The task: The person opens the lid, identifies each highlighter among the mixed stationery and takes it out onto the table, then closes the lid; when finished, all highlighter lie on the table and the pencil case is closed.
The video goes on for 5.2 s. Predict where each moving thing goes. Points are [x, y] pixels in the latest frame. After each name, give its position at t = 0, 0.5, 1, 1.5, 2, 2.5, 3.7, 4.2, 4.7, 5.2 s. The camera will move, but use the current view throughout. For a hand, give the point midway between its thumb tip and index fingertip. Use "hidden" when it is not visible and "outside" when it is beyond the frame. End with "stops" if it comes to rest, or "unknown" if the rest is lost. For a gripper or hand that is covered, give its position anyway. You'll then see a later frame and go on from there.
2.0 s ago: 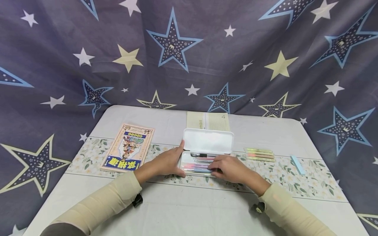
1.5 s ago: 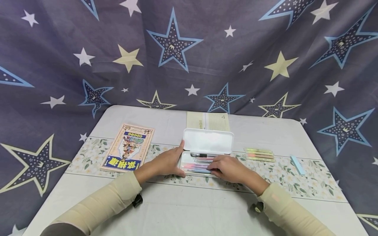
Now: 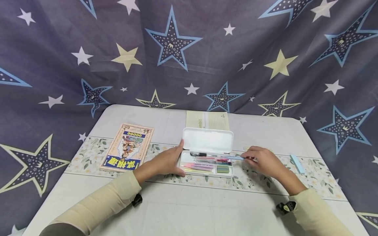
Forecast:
blue highlighter: [232, 158] [248, 157] [254, 159] [258, 160] [259, 160] [259, 161] hidden [261, 161] stops
right hand: [239, 158] [252, 158] [261, 160] [265, 161] [266, 161] [266, 162] [236, 158] [220, 163] [208, 169] [204, 171]

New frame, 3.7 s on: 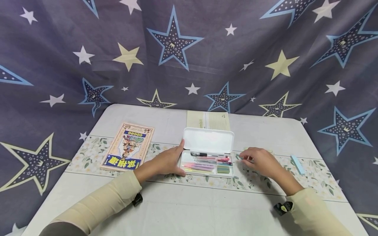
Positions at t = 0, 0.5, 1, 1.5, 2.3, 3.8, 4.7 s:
right hand: [236, 159] [221, 164] [208, 169] [205, 171] stops

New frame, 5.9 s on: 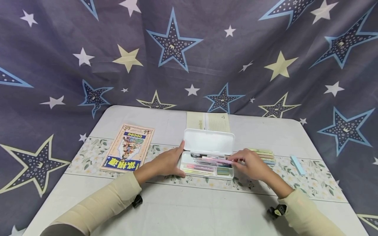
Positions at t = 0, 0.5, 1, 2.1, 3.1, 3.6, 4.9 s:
purple highlighter: [217, 161] [241, 158] [257, 162] [261, 165] stops
right hand: [225, 161] [246, 159] [263, 164] [269, 165] [242, 158] [216, 165] [205, 173]

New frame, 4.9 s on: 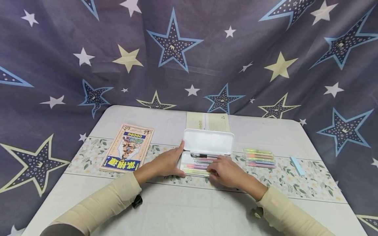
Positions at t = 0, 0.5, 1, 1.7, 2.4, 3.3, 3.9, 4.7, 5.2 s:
yellow highlighter: [198, 172] [202, 169] [214, 162] [239, 152] [259, 148] stops
right hand: [204, 173] [208, 170] [222, 162] [244, 154] [262, 149] [261, 148] [261, 146] [238, 154] [217, 164]

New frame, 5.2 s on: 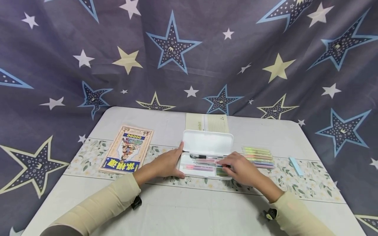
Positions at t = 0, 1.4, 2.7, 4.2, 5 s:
pink highlighter: [199, 168] [198, 169] [200, 168] [248, 159] [258, 168]
right hand: [216, 165] [204, 169] [206, 167] [254, 161] [265, 169]

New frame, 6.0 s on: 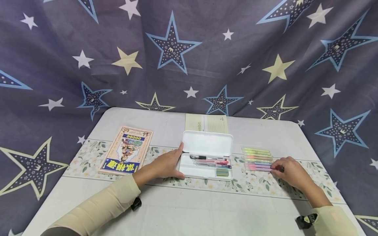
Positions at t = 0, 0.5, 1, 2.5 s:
right hand: [266, 170] [262, 157] [244, 144] unknown

